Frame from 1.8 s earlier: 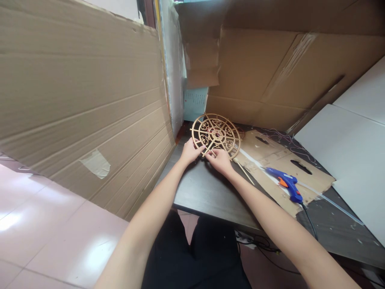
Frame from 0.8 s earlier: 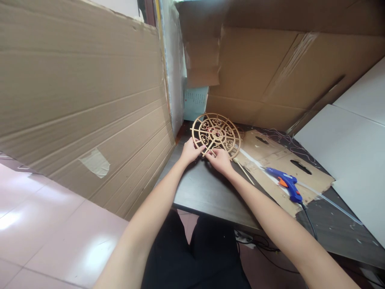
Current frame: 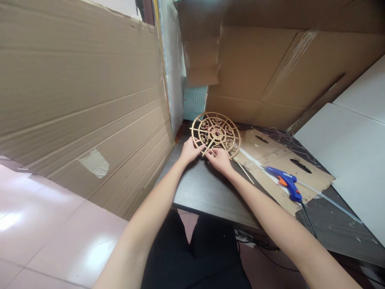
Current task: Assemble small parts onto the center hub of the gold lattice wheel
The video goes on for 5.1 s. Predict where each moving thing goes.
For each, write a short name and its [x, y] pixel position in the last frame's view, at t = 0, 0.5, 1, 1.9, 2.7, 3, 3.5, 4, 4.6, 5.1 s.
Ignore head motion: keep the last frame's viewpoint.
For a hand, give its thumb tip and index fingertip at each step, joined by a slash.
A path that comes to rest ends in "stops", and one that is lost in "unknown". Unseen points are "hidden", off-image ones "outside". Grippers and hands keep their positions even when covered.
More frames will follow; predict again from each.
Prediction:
gold lattice wheel: [217, 133] [216, 134] [216, 134] [217, 134] [217, 134] [216, 134] [209, 137] [200, 143] [202, 153] [204, 152]
left hand: [204, 146]/[199, 143] [204, 146]/[199, 143] [204, 146]/[199, 143] [205, 146]/[199, 143] [204, 146]/[200, 143] [205, 146]/[199, 143] [193, 135]/[192, 137] [182, 149]/[182, 150] [187, 172]/[186, 172] [189, 170]/[194, 173]
right hand: [206, 154]/[209, 160] [206, 154]/[210, 160] [206, 155]/[208, 159] [207, 154]/[212, 160] [207, 154]/[210, 160] [207, 154]/[210, 160] [204, 155]/[211, 160] [201, 158]/[219, 163] [194, 176]/[204, 176] [196, 173]/[204, 175]

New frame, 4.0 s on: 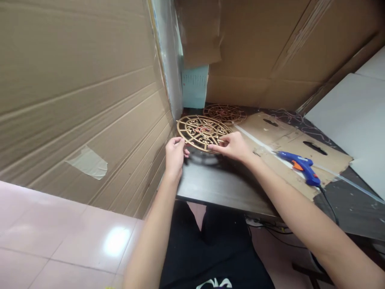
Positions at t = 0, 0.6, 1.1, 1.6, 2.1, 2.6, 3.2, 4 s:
gold lattice wheel: [205, 132] [208, 142] [210, 141] [211, 141] [211, 140] [211, 141] [210, 140] [209, 138]
left hand: [185, 139]/[185, 141] [193, 164]/[192, 164] [196, 162]/[201, 164] [196, 163]/[201, 163] [195, 164]/[199, 165] [194, 163]/[197, 166] [196, 159]/[193, 165] [196, 163]/[198, 159]
right hand: [207, 148]/[227, 151] [201, 167]/[211, 167] [203, 164]/[212, 165] [203, 164]/[210, 166] [203, 164]/[210, 166] [204, 164]/[213, 166] [203, 163]/[211, 166] [203, 160]/[211, 163]

